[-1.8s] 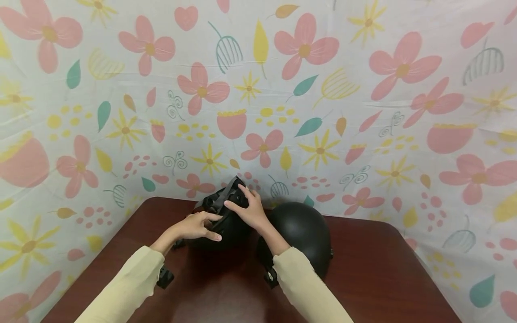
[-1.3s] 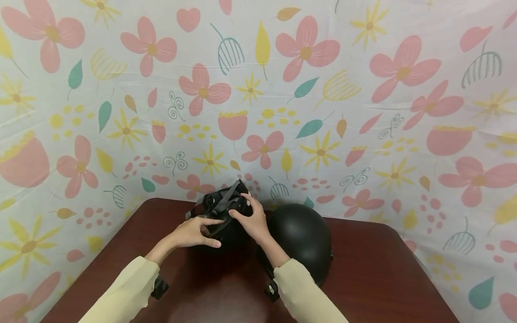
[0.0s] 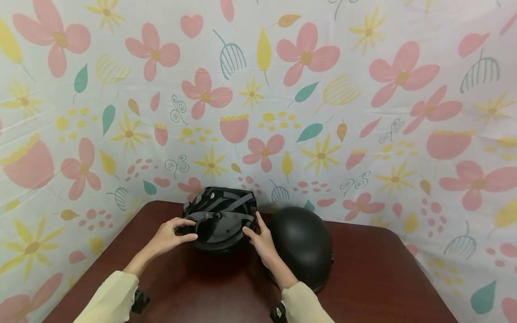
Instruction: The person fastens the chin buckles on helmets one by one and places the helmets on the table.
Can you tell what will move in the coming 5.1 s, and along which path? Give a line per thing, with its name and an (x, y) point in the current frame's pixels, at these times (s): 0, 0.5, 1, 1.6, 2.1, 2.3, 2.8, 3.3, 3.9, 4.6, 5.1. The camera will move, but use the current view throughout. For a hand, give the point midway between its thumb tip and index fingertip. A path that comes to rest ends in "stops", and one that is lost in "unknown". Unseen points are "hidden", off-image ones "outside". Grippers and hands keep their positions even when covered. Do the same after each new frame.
left hand: (204, 229) (194, 228) (184, 217) (187, 214) (193, 218) (193, 223) (179, 211) (181, 202) (187, 199) (200, 203) (210, 214)
right hand: (260, 218) (262, 219) (249, 213) (207, 220) (201, 234) (204, 240) (214, 228) (218, 226) (216, 228) (218, 219) (219, 218)

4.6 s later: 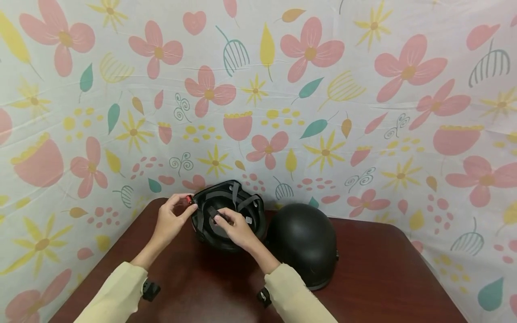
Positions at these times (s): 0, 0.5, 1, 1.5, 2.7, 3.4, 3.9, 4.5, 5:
black helmet with gray chin straps: (229, 217) (229, 217) (229, 217) (228, 219) (228, 218) (229, 217) (229, 216) (224, 220) (216, 224)
left hand: (204, 201) (214, 212) (221, 221) (224, 227) (230, 220) (224, 218) (218, 218) (215, 214) (216, 213)
right hand: (223, 217) (224, 216) (231, 217) (233, 222) (235, 218) (238, 234) (241, 243) (236, 231) (235, 225)

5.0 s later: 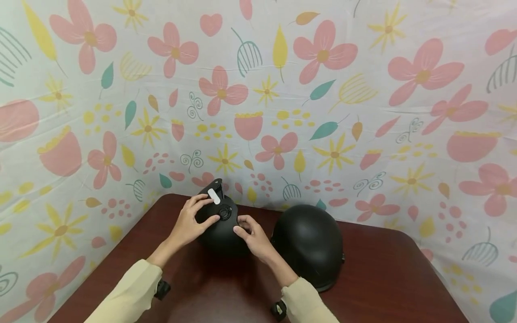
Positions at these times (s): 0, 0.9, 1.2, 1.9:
right hand: (243, 222) (254, 212) (261, 211) (265, 207)

